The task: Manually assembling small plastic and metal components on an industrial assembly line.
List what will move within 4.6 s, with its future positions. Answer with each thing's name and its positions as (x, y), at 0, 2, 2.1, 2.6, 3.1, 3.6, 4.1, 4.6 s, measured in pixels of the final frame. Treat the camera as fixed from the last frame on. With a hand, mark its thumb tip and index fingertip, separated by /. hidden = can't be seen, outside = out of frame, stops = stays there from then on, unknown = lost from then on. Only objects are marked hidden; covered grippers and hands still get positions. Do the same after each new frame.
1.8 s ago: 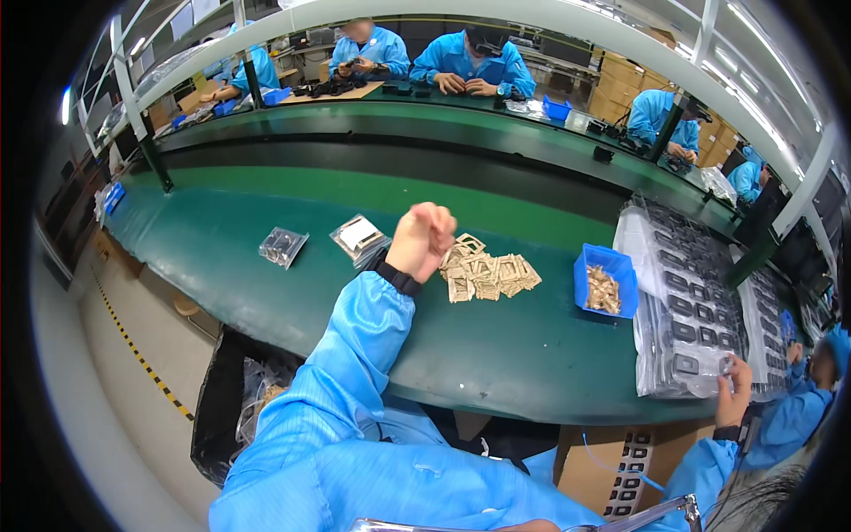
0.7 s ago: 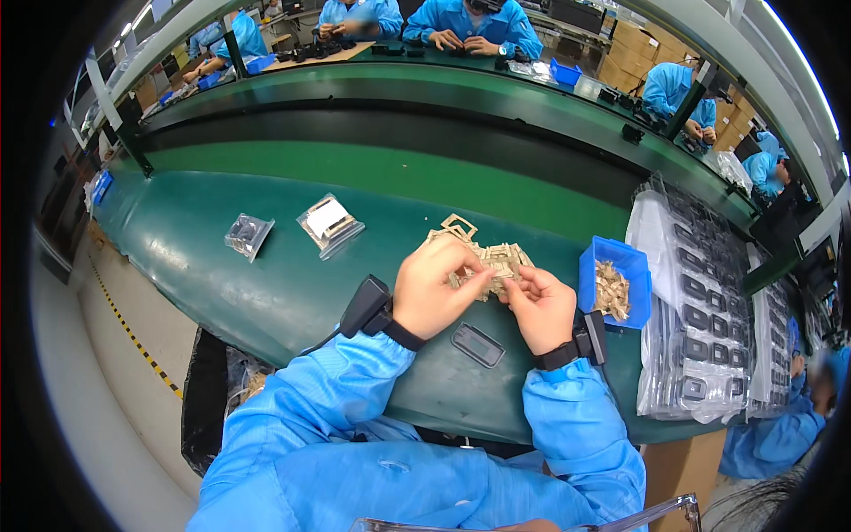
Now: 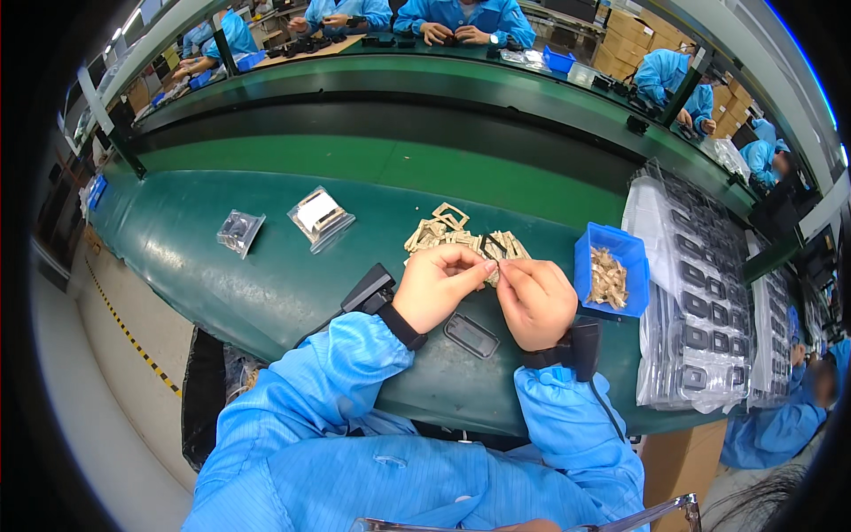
adhesive frame gasket with tan backing: (495, 253) (487, 269) (488, 267) (480, 281) (500, 344) (571, 395) (589, 385) (559, 387)
left hand: (487, 270)/(489, 267) (475, 263)/(477, 257) (475, 261)/(479, 258) (483, 275)/(484, 276) (513, 329)/(510, 325) (579, 396)/(578, 391) (599, 273)/(596, 268) (533, 414)/(581, 366)
right hand: (502, 277)/(505, 269) (495, 285)/(503, 282) (497, 284)/(505, 281) (500, 274)/(519, 266) (522, 327)/(527, 318) (585, 393)/(596, 394) (609, 391)/(616, 387) (579, 390)/(583, 382)

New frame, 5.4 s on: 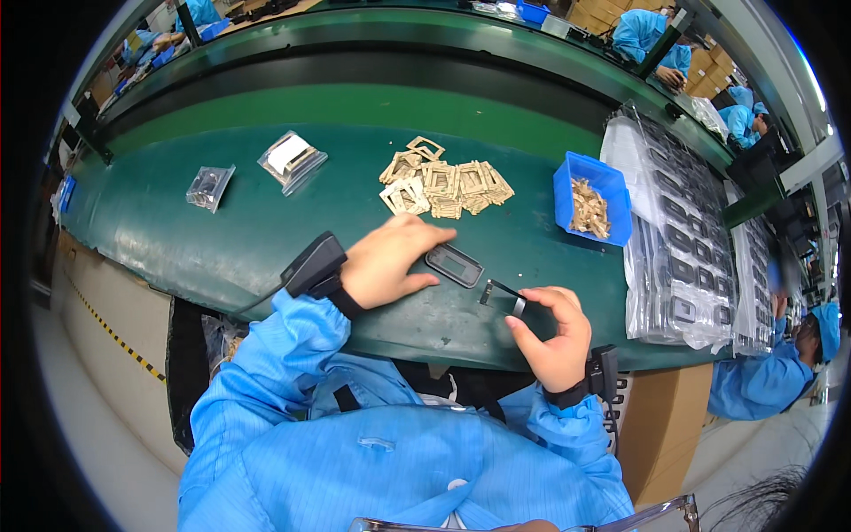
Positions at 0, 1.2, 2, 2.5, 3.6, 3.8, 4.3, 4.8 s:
black plastic cover with window: (453, 265) (475, 303) (474, 302) (475, 318) (481, 322) (492, 337) (530, 324) (572, 321)
adhesive frame gasket with tan backing: (503, 298) (475, 305) (475, 302) (474, 318) hidden hidden hidden hidden
left hand: (433, 284)/(454, 234) (452, 327)/(456, 298) (448, 326)/(462, 309) (473, 332)/(475, 306) (486, 302)/(493, 286) (493, 316)/(498, 306) (507, 315)/(507, 300) (556, 308)/(555, 302)
right hand: (513, 322)/(527, 296) (492, 324)/(496, 290) (491, 322)/(496, 288) (499, 310)/(504, 295) (494, 319)/(496, 296) (515, 327)/(514, 310) (529, 348)/(548, 345) (541, 352)/(574, 330)

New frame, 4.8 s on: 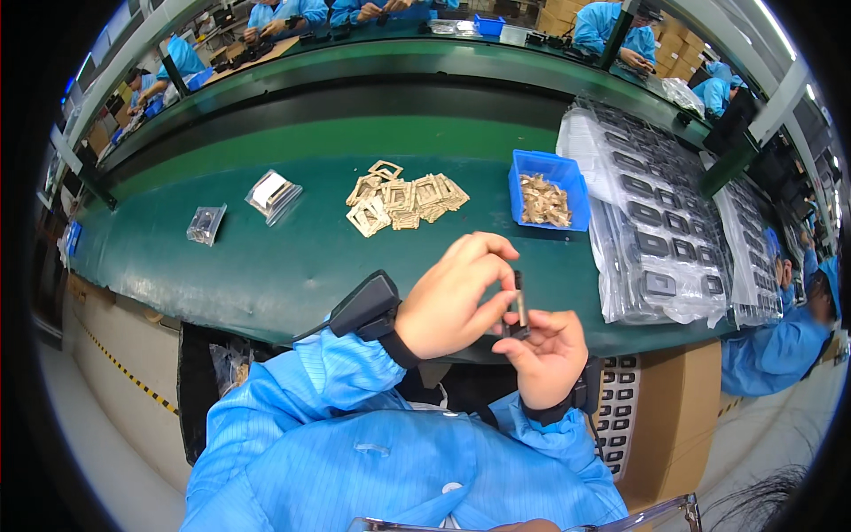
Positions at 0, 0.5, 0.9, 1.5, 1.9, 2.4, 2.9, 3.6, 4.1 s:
black plastic cover with window: (519, 305) (556, 300) (551, 325) (533, 370) (505, 359) (494, 360) (501, 328) (493, 327) (502, 314)
left hand: (505, 296)/(502, 289) (529, 194)/(527, 192) (550, 330)/(562, 297) (514, 365)/(528, 349) (500, 353)/(495, 340) (499, 358)/(464, 342) (491, 325)/(486, 314) (474, 318)/(483, 303) (492, 335)/(502, 323)
right hand: (499, 341)/(529, 316) (568, 304)/(568, 292) (570, 328)/(570, 320) (539, 372)/(554, 362) (548, 342)/(528, 341) (554, 349)/(505, 341) (512, 332)/(519, 310) (499, 354)/(505, 314) (497, 358)/(511, 320)

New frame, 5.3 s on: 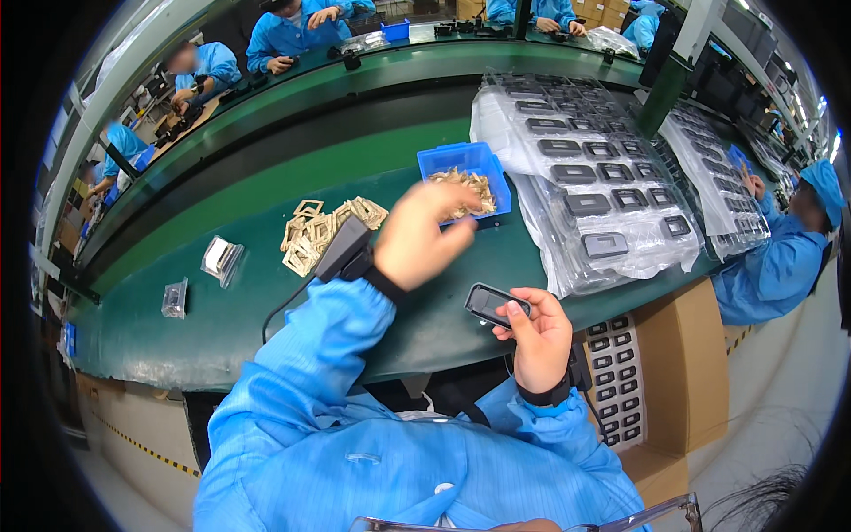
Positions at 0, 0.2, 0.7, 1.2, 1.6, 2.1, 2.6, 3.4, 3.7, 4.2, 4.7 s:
black plastic cover with window: (496, 306) (495, 319) (466, 357) (448, 368) (453, 371) (648, 237) hidden hidden hidden (673, 226) (673, 226)
black plastic cover with window: hidden hidden hidden hidden hidden hidden hidden hidden (487, 77) (404, 286) (400, 287)
left hand: (466, 223)/(473, 205) (486, 303)/(496, 288) (447, 348)/(453, 338) (450, 356)/(432, 352) (453, 364)/(447, 342) (429, 325)/(428, 311) (431, 333)/(431, 323) (431, 341)/(431, 336) (441, 336)/(440, 331) (311, 255)/(293, 248) (292, 247)/(290, 240)
right hand: (506, 309)/(510, 292) (500, 317)/(507, 301) (475, 340)/(472, 334) (465, 362)/(455, 339) (483, 376)/(487, 348) (663, 245)/(657, 233) (543, 98)/(524, 89) (528, 84)/(532, 80) (502, 75)/(499, 77) (421, 278)/(419, 273) (435, 310)/(435, 304)

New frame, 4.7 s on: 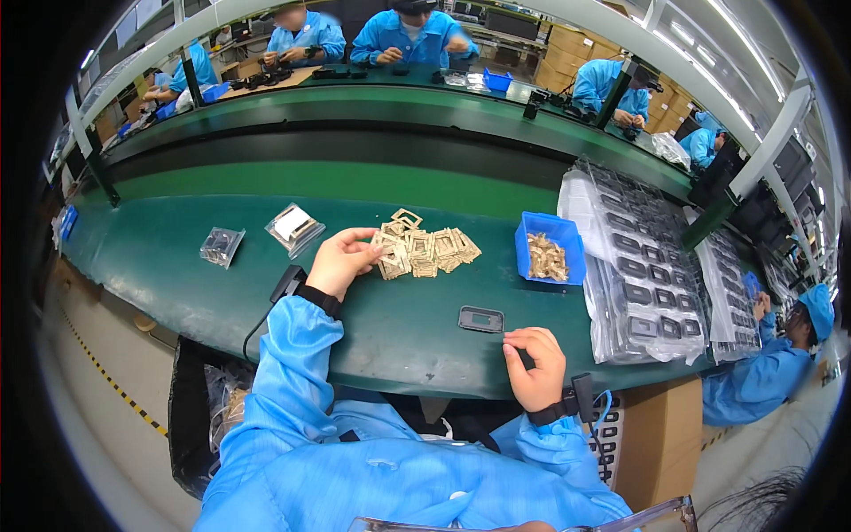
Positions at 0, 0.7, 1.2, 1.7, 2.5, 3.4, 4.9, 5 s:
adhesive frame gasket with tan backing: (387, 247) (511, 325) (546, 289) (546, 300) (541, 303) (550, 291) (543, 303) (543, 299)
left hand: (379, 249)/(376, 241) (500, 325)/(512, 308) (536, 293)/(541, 279) stops
right hand: (506, 347)/(508, 342) (517, 321)/(509, 310) (544, 293)/(545, 283) stops

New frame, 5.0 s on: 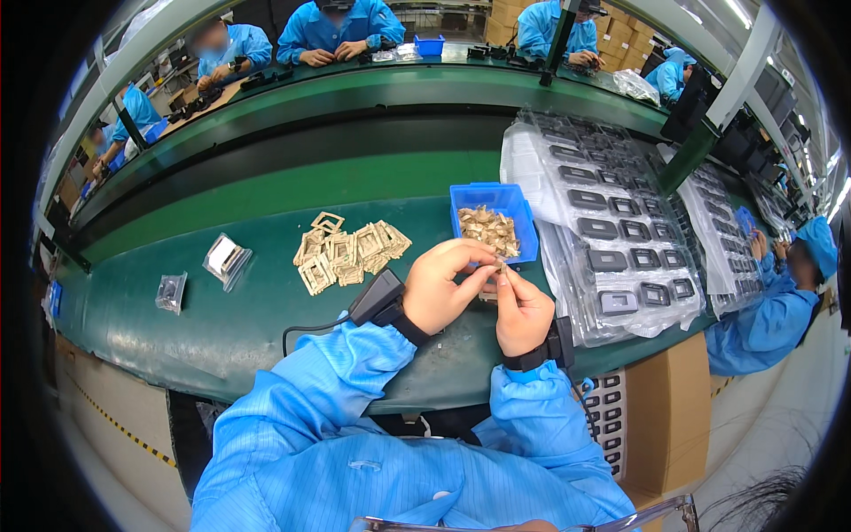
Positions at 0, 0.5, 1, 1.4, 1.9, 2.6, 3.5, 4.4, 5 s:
adhesive frame gasket with tan backing: (492, 285) (495, 276) (505, 271) (505, 275) (503, 278) (503, 259) (484, 272) (510, 273) (483, 296)
left hand: (490, 278)/(492, 261) (483, 264)/(480, 257) (476, 255)/(484, 242) (490, 283)/(507, 263) (488, 295)/(502, 272) (481, 292)/(484, 278) (476, 276)/(473, 276) (467, 245)/(465, 237) (473, 308)/(473, 282)
right hand: (500, 279)/(495, 261) (502, 276)/(499, 260) (518, 267)/(509, 258) (508, 271)/(502, 256) (509, 276)/(505, 259) (502, 279)/(506, 252) (486, 283)/(489, 276) (523, 267)/(521, 267) (481, 302)/(482, 295)

